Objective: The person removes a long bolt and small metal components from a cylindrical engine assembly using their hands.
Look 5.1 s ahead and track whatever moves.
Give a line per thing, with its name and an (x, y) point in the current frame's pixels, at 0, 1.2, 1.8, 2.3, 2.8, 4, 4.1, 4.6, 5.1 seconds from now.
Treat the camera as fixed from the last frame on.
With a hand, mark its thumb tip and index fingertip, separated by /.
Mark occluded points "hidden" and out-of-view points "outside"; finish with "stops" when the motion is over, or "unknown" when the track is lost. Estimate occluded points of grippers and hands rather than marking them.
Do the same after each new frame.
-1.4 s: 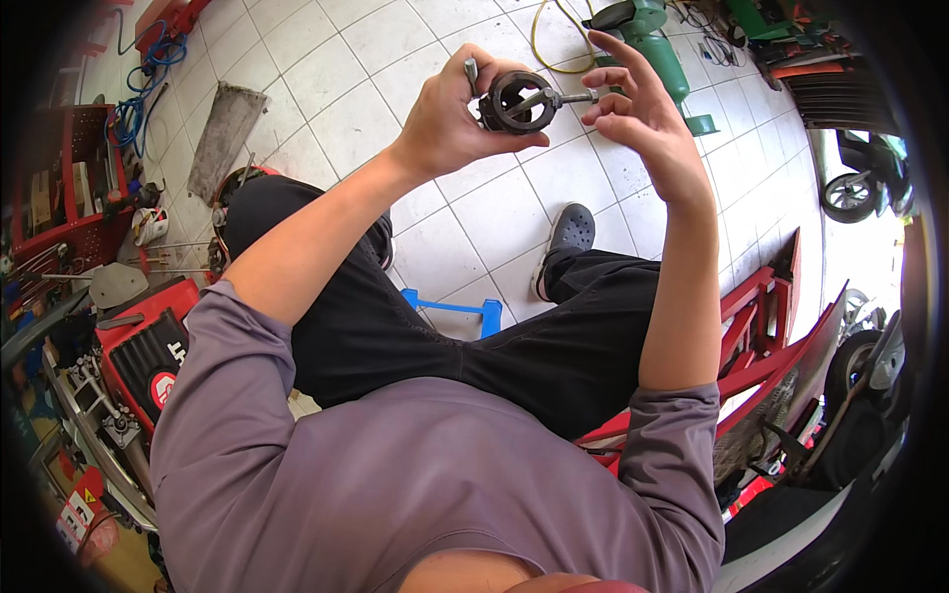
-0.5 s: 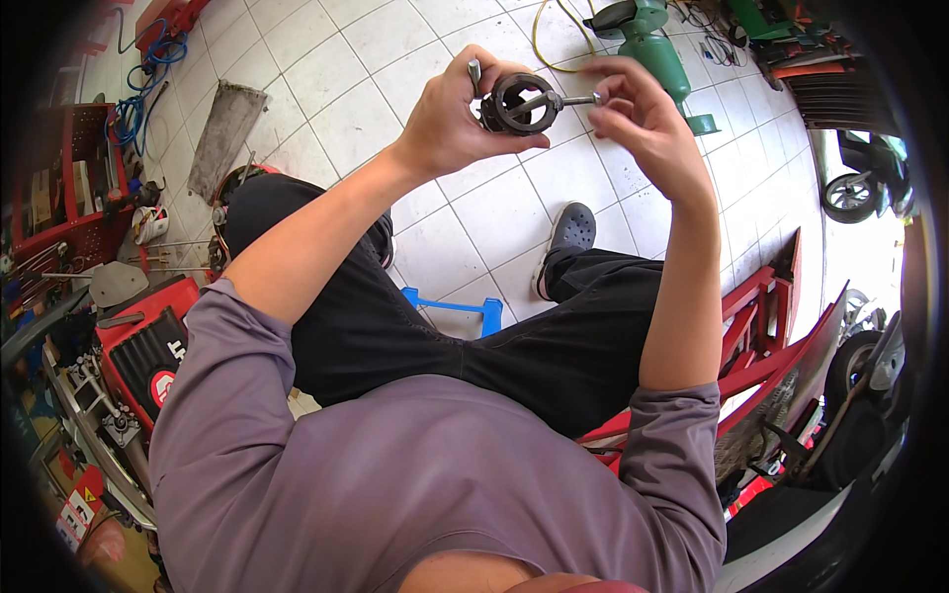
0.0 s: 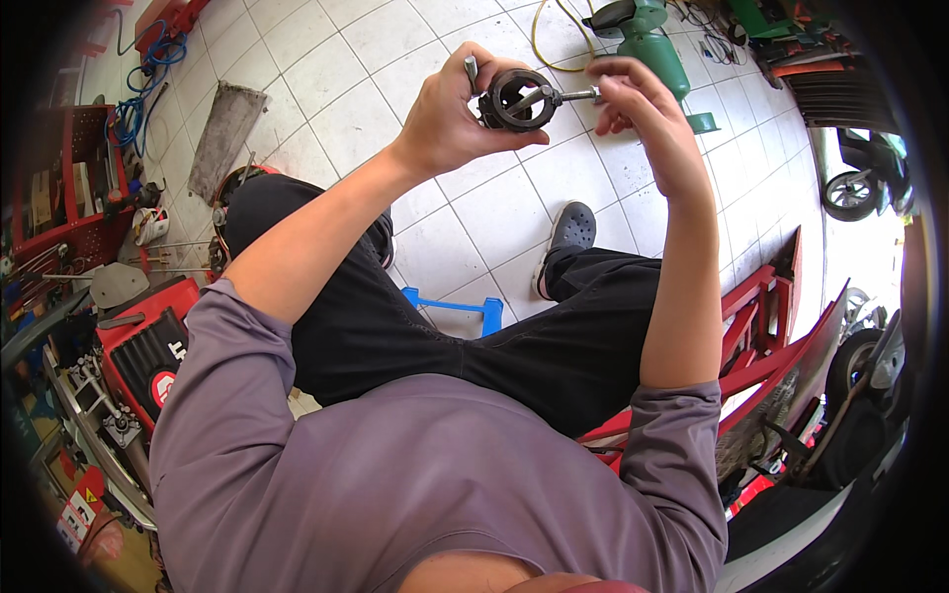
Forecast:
cylindrical metal assembly with sprocket: (517, 99) hidden (518, 98) (520, 100) (519, 99) (527, 93) (528, 91) (504, 106) (485, 108)
long steel bolt: (580, 95) (577, 95) (574, 96) (580, 96) (578, 98) (595, 83) (596, 82) (576, 67) (560, 67)
short steel bolt: (472, 71) hidden (470, 70) (473, 71) (472, 70) (500, 49) (499, 48) (455, 40) (446, 50)
right hand: (599, 85)/(590, 78) (583, 77)/(575, 103) (574, 74)/(574, 116) (588, 73)/(600, 122) (585, 81)/(582, 106) (609, 69)/(594, 70) (611, 66)/(598, 70) (600, 71)/(603, 50) (575, 62)/(566, 82)

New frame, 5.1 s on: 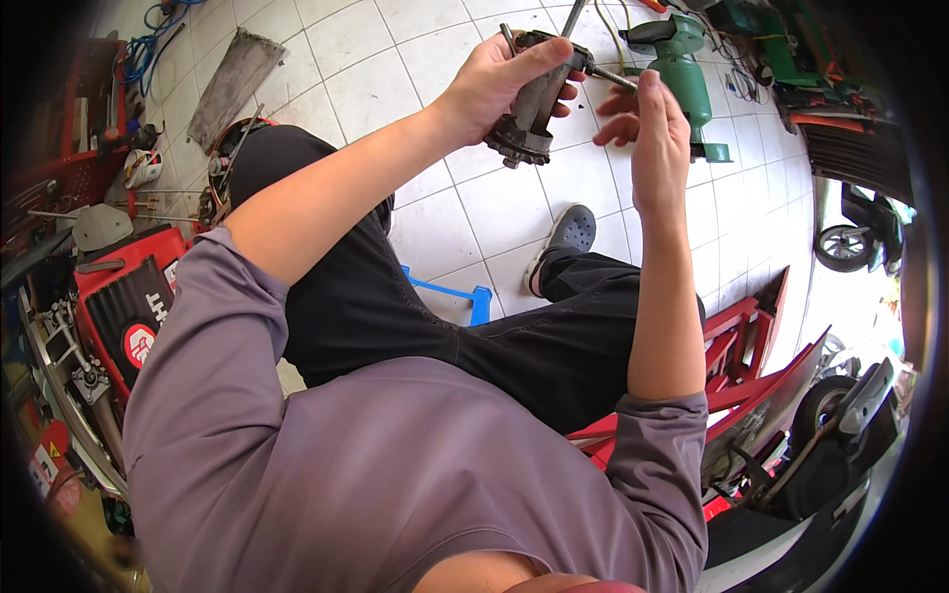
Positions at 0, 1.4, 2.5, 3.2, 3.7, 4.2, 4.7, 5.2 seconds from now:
cylindrical metal assembly with sprocket: (534, 101) (531, 94) (543, 58) (578, 136) (582, 125) (564, 134) (559, 138) (572, 131)
long steel bolt: (614, 79) (634, 78) hidden hidden hidden hidden hidden hidden
short steel bolt: (507, 36) (504, 39) hidden (558, 84) (502, 2) (557, 59) (543, 65) (567, 107)
left hand: (560, 42)/(570, 66) (545, 25)/(567, 63) (501, 2)/(512, 35) (569, 162)/(564, 102) (540, 37)/(509, 21) (565, 133)/(567, 64) (555, 99)/(538, 77) (565, 175)/(585, 107)
right hand: (632, 77)/(615, 94) (655, 83)/(638, 87) (583, 87)/(588, 106) (595, 131)/(609, 153) (600, 120)/(621, 144) (589, 133)/(607, 157) (583, 138)/(598, 153) (598, 133)/(611, 149)

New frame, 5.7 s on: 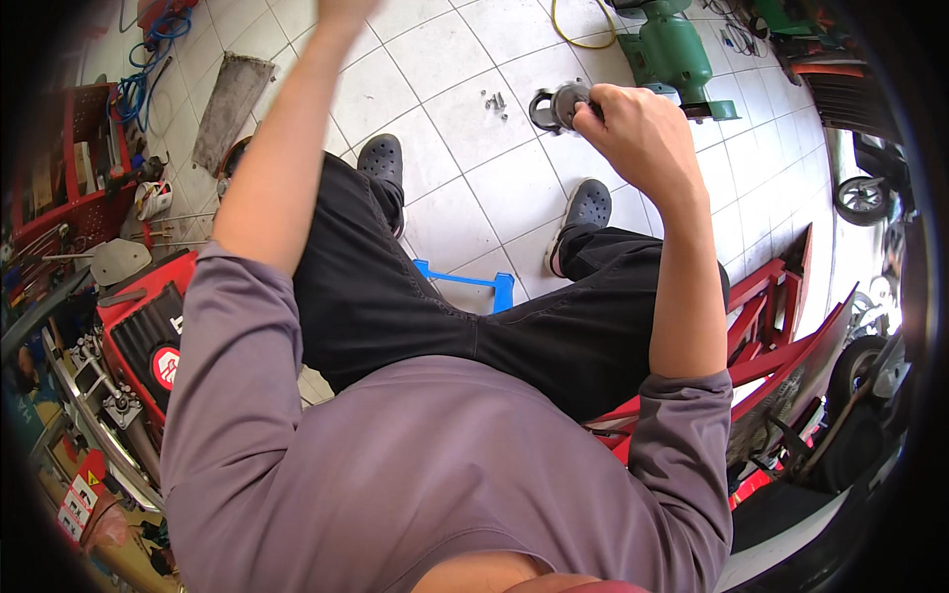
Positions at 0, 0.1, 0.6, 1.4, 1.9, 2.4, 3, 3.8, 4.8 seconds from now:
cylindrical metal assembly with sprocket: (560, 108) (560, 113) (566, 102) (529, 80) (639, 100) (640, 131) (611, 118) (537, 90) (548, 113)
small metal nut: hidden hidden hidden (551, 133) (465, 112) hidden hidden hidden hidden
left hand: outside outside (548, 93)/(547, 116) (549, 140)/(545, 154) (469, 119)/(471, 125) (482, 117)/(470, 114) (494, 42)/(487, 39) (468, 6)/outside unknown
right hand: (584, 106)/(607, 119) (586, 105)/(610, 119) (585, 80)/(600, 99) (543, 81)/(549, 99) (659, 114)/(678, 133) (667, 135)/(676, 152) (633, 121)/(647, 126) (548, 104)/(564, 120) (563, 114)/(577, 129)

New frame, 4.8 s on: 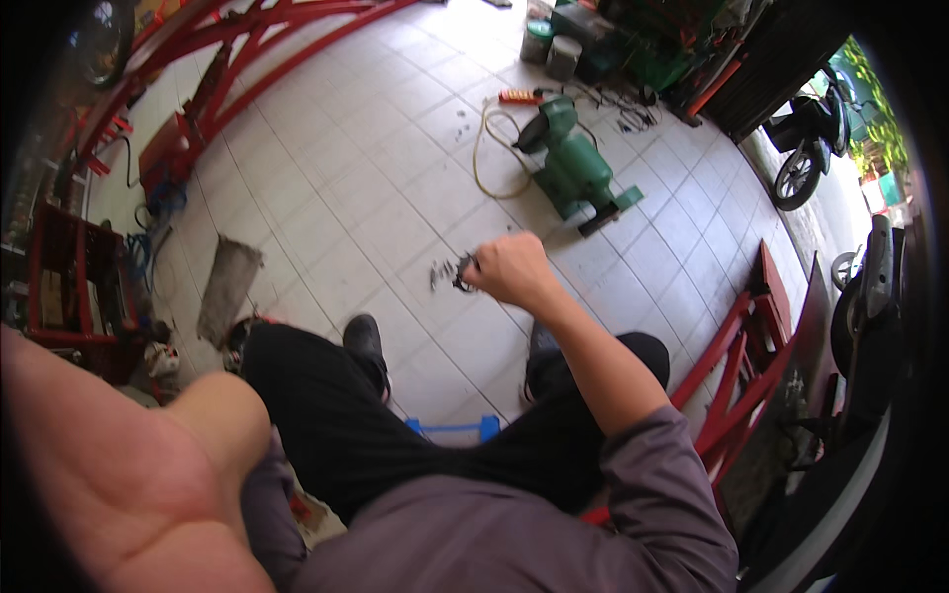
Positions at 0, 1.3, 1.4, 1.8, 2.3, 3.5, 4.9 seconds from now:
cylindrical metal assembly with sprocket: (467, 273) (463, 275) (479, 268) (465, 271) (461, 273) (462, 244) (466, 275)
right hand: (477, 270)/(493, 278) (479, 268)/(501, 275) (485, 267)/(507, 274) (475, 273)/(495, 278) (470, 277)/(491, 281) (452, 271)/(459, 229) (445, 306)/(441, 230)

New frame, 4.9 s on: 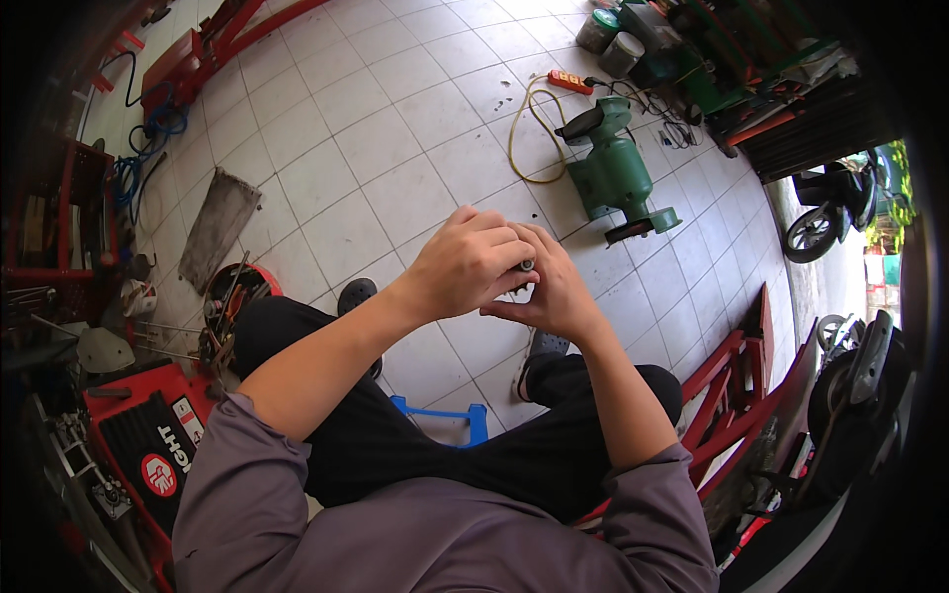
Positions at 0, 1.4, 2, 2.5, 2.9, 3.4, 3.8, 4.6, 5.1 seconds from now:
left hand: (525, 278)/(525, 262) (535, 272)/(504, 286) (510, 220)/(461, 243) (535, 284)/(489, 292) (537, 282)/(492, 288) (536, 283)/(494, 291) (528, 263)/(482, 275) stops
right hand: (488, 308)/(502, 224) (472, 310)/(483, 273) (474, 306)/(505, 271) (483, 314)/(495, 232) (490, 307)/(491, 243) (494, 301)/(494, 273) (490, 315)/(515, 302) (491, 290)/(496, 256) (495, 281)/(502, 277)

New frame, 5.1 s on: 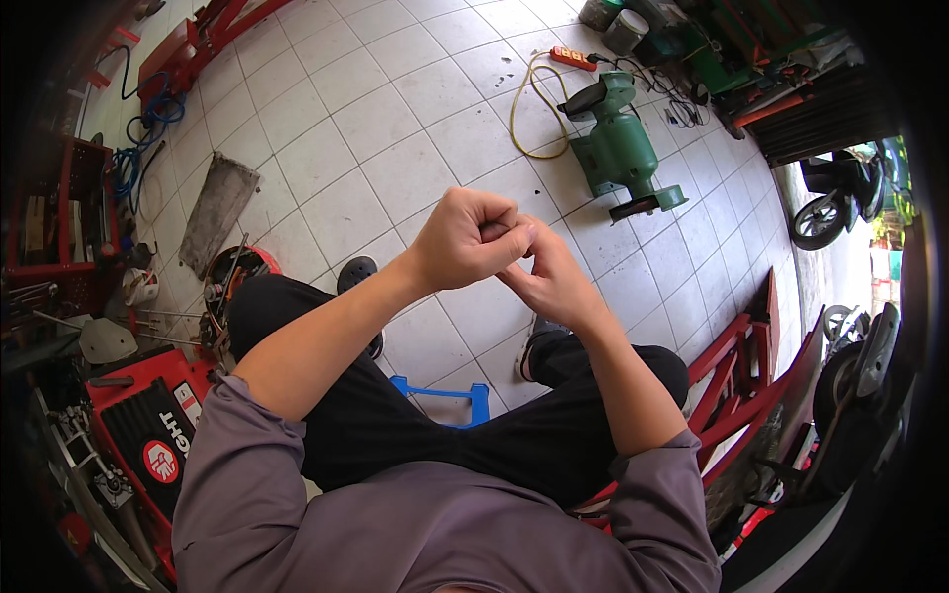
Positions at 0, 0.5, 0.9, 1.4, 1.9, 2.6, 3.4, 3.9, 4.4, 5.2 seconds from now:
left hand: (527, 230)/(478, 245) (515, 211)/(467, 230) (532, 261)/(484, 262) (534, 261)/(486, 263) (517, 223)/(467, 233) (537, 256)/(488, 257) (542, 278)/(491, 270) (539, 281)/(493, 274) (512, 243)/(526, 215) (547, 265)/(532, 230)
right hand: (493, 253)/(501, 250) (490, 260)/(518, 250) (470, 298)/(476, 230) (483, 282)/(486, 253) (478, 321)/(499, 310) (481, 292)/(488, 224) (480, 300)/(488, 270) (486, 290)/(492, 274) (503, 264)/(516, 228) (537, 240)/(567, 183)

